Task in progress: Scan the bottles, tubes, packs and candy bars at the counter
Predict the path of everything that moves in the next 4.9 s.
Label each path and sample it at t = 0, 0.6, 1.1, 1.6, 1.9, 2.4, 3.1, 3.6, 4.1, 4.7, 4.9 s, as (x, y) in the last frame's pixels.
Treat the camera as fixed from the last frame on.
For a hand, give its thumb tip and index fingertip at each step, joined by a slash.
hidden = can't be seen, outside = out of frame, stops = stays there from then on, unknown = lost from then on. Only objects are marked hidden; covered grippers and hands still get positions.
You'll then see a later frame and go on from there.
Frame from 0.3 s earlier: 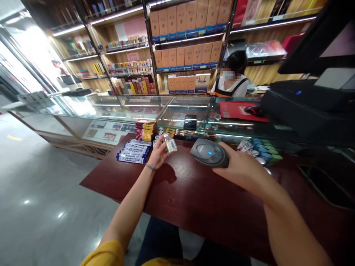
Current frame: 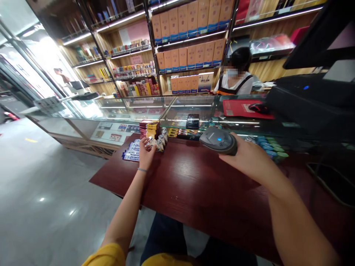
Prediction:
gray handheld barcode scanner: (219, 141) (227, 136) (263, 131) (329, 130) (351, 129) (329, 128) (235, 149) (198, 156) (209, 148) (221, 144) (225, 143)
small yellowish bottle with silver cap: (151, 143) (156, 151) stops
small pink bottle with silver cap: (265, 174) (265, 174) (265, 174) (265, 174) (269, 172) (242, 157) (180, 145) (178, 144) (177, 141) (175, 135) (175, 133)
left hand: (156, 145)/(149, 139) (160, 154)/(156, 147) (166, 150)/(158, 142) (263, 176)/(255, 154) (274, 181)/(269, 162) (244, 161)/(236, 148) (177, 141)/(181, 139) (176, 141)/(179, 139) (181, 143)/(176, 137) (179, 137)/(174, 133) (179, 136)/(174, 132)
right hand: (220, 153)/(221, 138) (226, 148)/(228, 138) (259, 143)/(258, 132) (318, 146)/(321, 143) (332, 146)/(340, 146) (312, 144)/(314, 141) unknown

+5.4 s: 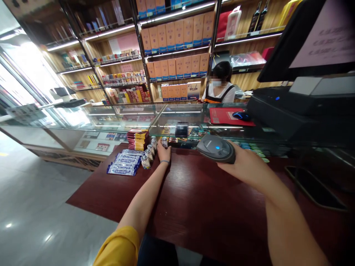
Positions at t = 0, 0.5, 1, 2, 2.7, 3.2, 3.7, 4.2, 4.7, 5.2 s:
gray handheld barcode scanner: (216, 149) (263, 142) (342, 145) (255, 138) (193, 169) (205, 158) (213, 154) (216, 151) (255, 142) (311, 141)
small pink bottle with silver cap: (247, 169) (247, 169) (246, 170) (181, 155) (167, 154) (161, 151) (163, 145) stops
left hand: (171, 147)/(163, 139) (197, 157)/(188, 146) (255, 178)/(245, 159) (181, 153)/(177, 147) (165, 150)/(166, 144) (165, 152)/(160, 145) (166, 148)/(163, 142) (168, 149)/(161, 139) (190, 152)/(186, 143) (247, 169)/(240, 153)
right hand: (218, 161)/(218, 148) (259, 157)/(257, 147) (326, 159)/(330, 163) (247, 152)/(250, 147) (201, 179)/(200, 168) (210, 169)/(209, 157) (217, 166)/(215, 149) (220, 164)/(219, 149) (253, 156)/(251, 144) (300, 156)/(306, 155)

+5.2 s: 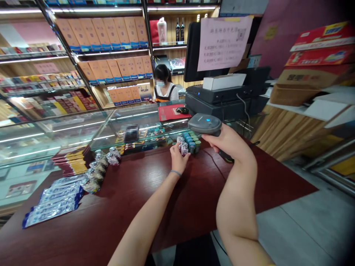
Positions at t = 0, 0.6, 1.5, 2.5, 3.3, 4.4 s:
gray handheld barcode scanner: (205, 124) (202, 124) (135, 172) (145, 159) (150, 153) (214, 123)
small pink bottle with silver cap: (184, 149) (168, 150) (114, 166) (108, 167) stops
left hand: (189, 154)/(181, 143) (173, 154)/(165, 145) (110, 162)/(112, 157) (112, 168)/(106, 162) (115, 166)/(104, 157) (185, 148)/(182, 138)
right hand: (202, 136)/(206, 134) (198, 136)/(201, 135) (142, 180)/(141, 169) (150, 168)/(149, 156) (154, 163)/(151, 149) (210, 135)/(217, 135)

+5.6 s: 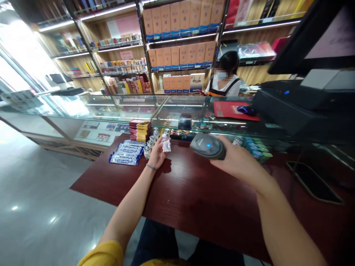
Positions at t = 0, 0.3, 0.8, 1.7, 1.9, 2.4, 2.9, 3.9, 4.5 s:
gray handheld barcode scanner: (208, 147) (194, 157) (198, 154) (207, 149) (208, 148) (244, 136) (316, 134) (307, 129) (255, 140)
small pink bottle with silver cap: (166, 143) (164, 143) (165, 143) (162, 149) stops
small pink bottle with silver cap: (238, 142) (238, 142) (238, 142) (238, 142) (238, 142) (238, 142) (238, 142) (220, 143) (169, 149)
left hand: (164, 144)/(164, 136) (162, 141)/(162, 135) (164, 143)/(157, 133) (164, 151)/(162, 143) (165, 151)/(161, 141) (180, 152)/(178, 142) (234, 148)/(234, 136) (224, 145)/(219, 136) (165, 145)/(166, 137)
right hand: (212, 158)/(211, 142) (200, 167)/(197, 158) unknown

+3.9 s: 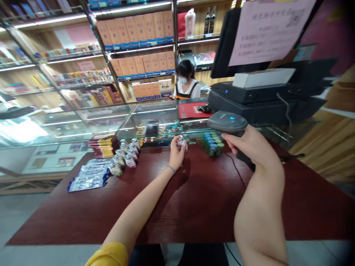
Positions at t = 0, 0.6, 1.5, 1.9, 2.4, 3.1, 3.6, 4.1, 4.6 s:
gray handheld barcode scanner: (227, 123) (197, 138) (159, 157) (161, 155) (161, 155) (168, 149) (230, 123) (260, 122) (237, 122)
small pink bottle with silver cap: (182, 143) (136, 159) (116, 161) (127, 167) (129, 166) (127, 169) stops
small green pack with blue lid: hidden hidden hidden hidden hidden hidden (215, 150) (216, 149) (185, 151)
left hand: (185, 145)/(180, 137) (129, 157)/(131, 148) (120, 161)/(112, 154) (129, 170)/(124, 164) (130, 170)/(126, 164) (132, 170)/(126, 164) (194, 158)/(194, 147) (213, 153)/(214, 143) (184, 149)/(180, 142)

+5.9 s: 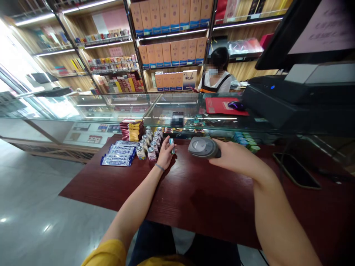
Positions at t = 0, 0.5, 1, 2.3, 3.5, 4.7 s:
gray handheld barcode scanner: (204, 148) (216, 142) (233, 137) (303, 128) (293, 127) (203, 149)
small green pack with blue lid: (172, 146) (171, 135) (171, 132) (174, 132) (174, 132) hidden
small green pack with blue lid: (263, 146) (263, 146) (263, 146) (263, 146) (217, 146) (171, 144)
left hand: (174, 144)/(169, 136) (174, 137)/(170, 133) (174, 134)/(169, 131) (213, 146)/(207, 134) (204, 145)/(199, 138) (174, 141)/(172, 137)
right hand: (210, 158)/(205, 146) (222, 154)/(214, 139) (233, 149)/(227, 138) (289, 143)/(301, 148) (278, 140)/(291, 147) (210, 159)/(208, 146)

